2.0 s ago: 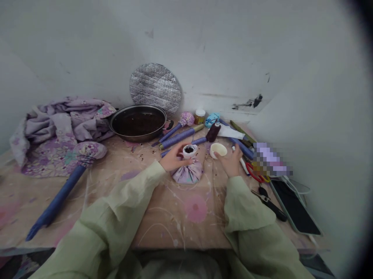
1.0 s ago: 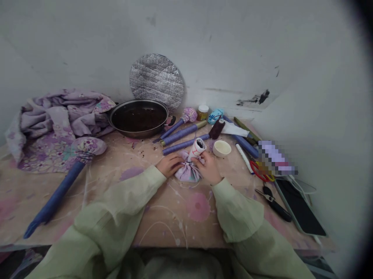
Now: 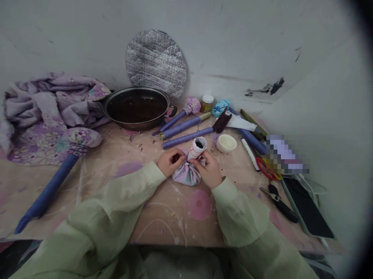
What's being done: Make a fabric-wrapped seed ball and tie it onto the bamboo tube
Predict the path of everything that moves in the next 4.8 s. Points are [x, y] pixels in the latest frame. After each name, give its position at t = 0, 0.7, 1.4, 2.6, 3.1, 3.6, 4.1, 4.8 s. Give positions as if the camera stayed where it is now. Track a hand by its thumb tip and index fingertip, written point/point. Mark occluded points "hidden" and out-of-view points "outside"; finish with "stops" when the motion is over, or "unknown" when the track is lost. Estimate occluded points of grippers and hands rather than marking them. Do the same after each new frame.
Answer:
left hand: [185, 158]/[184, 159] [189, 163]/[185, 162] [191, 158]/[189, 158] [199, 155]/[198, 151] [197, 153]/[197, 152] [196, 150]/[196, 151] [197, 150]/[195, 149] [189, 160]/[185, 160]

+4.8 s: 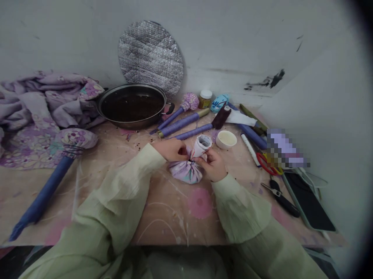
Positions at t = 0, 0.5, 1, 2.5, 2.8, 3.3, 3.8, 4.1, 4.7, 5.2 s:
rolled paper funnel: [202, 146] [200, 147] [203, 149] [212, 146] [211, 145] [207, 140] [211, 144] [211, 145] [209, 140] [210, 140]
gathered floral fabric pouch: [186, 171] [186, 172] [186, 169] [194, 166] stops
left hand: [188, 158]/[183, 158] [192, 162]/[187, 161] [193, 156]/[190, 156] [195, 151]/[193, 152] stops
right hand: [193, 159]/[195, 151] [193, 159]/[195, 152] [195, 159]/[196, 154] [197, 153]/[198, 150] [198, 154]/[198, 150] [202, 152]/[201, 147] [197, 154]/[199, 150] stops

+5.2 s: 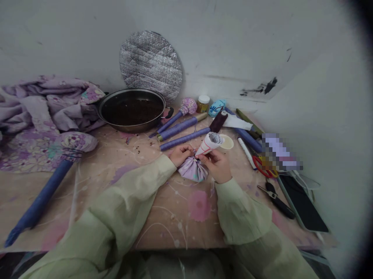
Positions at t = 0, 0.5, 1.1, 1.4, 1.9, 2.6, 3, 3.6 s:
rolled paper funnel: [209, 143] [210, 144] [211, 143] [212, 142] [214, 144] [202, 146] [200, 142] [200, 141]
left hand: [194, 154]/[192, 155] [195, 154]/[193, 155] [195, 153]/[193, 155] [195, 154]/[193, 154] [195, 153]/[192, 155] [208, 156]/[205, 144] [206, 152]/[203, 143] [205, 152]/[200, 137]
right hand: [198, 157]/[198, 156] [198, 157]/[200, 155] [199, 156]/[201, 156] [200, 155]/[201, 156] [201, 155]/[202, 155] [200, 159]/[201, 153] [286, 150]/[291, 136] [305, 140]/[309, 130]

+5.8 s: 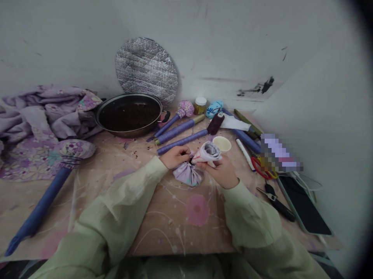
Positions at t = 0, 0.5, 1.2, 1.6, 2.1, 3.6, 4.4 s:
rolled paper funnel: [208, 153] [215, 161] [204, 178] [189, 166] [192, 175] [185, 160] [134, 153]
gathered floral fabric pouch: [188, 173] [183, 166] [177, 192] stops
left hand: [191, 157]/[186, 159] [183, 153]/[179, 153] [215, 192]/[218, 177] [196, 174]/[195, 163] [196, 184]/[197, 174] [189, 169]/[193, 160] [135, 154]/[134, 148]
right hand: [197, 163]/[196, 160] [200, 164]/[201, 156] [198, 170]/[197, 161] [207, 188]/[201, 172] [200, 187]/[191, 187] [185, 171]/[184, 168] [201, 158]/[202, 149]

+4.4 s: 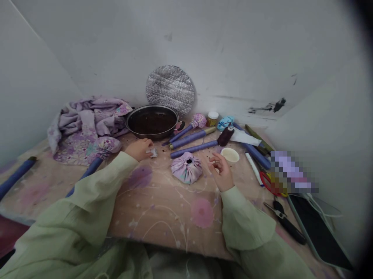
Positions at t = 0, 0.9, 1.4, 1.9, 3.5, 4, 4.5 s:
gathered floral fabric pouch: [186, 168] [191, 175] [198, 138] [186, 137] [184, 161] [180, 160] [187, 178]
left hand: [153, 154]/[152, 149] [188, 158]/[183, 159] [192, 125]/[188, 131] [187, 122]/[183, 127] [186, 144]/[181, 146] [183, 143]/[175, 144] [191, 158]/[185, 161]
right hand: [209, 163]/[211, 156] [209, 166]/[207, 176] [204, 133]/[199, 133] [207, 134]/[205, 134] [210, 152]/[206, 149] [211, 153]/[210, 149] [199, 166]/[196, 167]

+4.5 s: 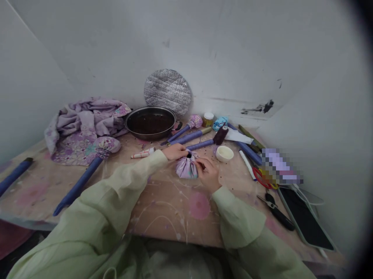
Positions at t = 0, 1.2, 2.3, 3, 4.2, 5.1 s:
gathered floral fabric pouch: [187, 167] [191, 174] [189, 167] [186, 164] [175, 170] [175, 170]
blue-wrapped bamboo tube: [197, 146] [197, 146] [197, 146] [197, 146] [198, 146] [174, 117]
left hand: [189, 155]/[183, 158] [188, 161]/[192, 161] [192, 157]/[184, 160] [188, 160]/[178, 163] [187, 152]/[187, 148] [176, 135]/[175, 130]
right hand: [197, 162]/[194, 163] [211, 162]/[207, 161] [213, 161]/[210, 161] [212, 161]/[209, 161] [211, 162]/[207, 161] [208, 163]/[205, 163]

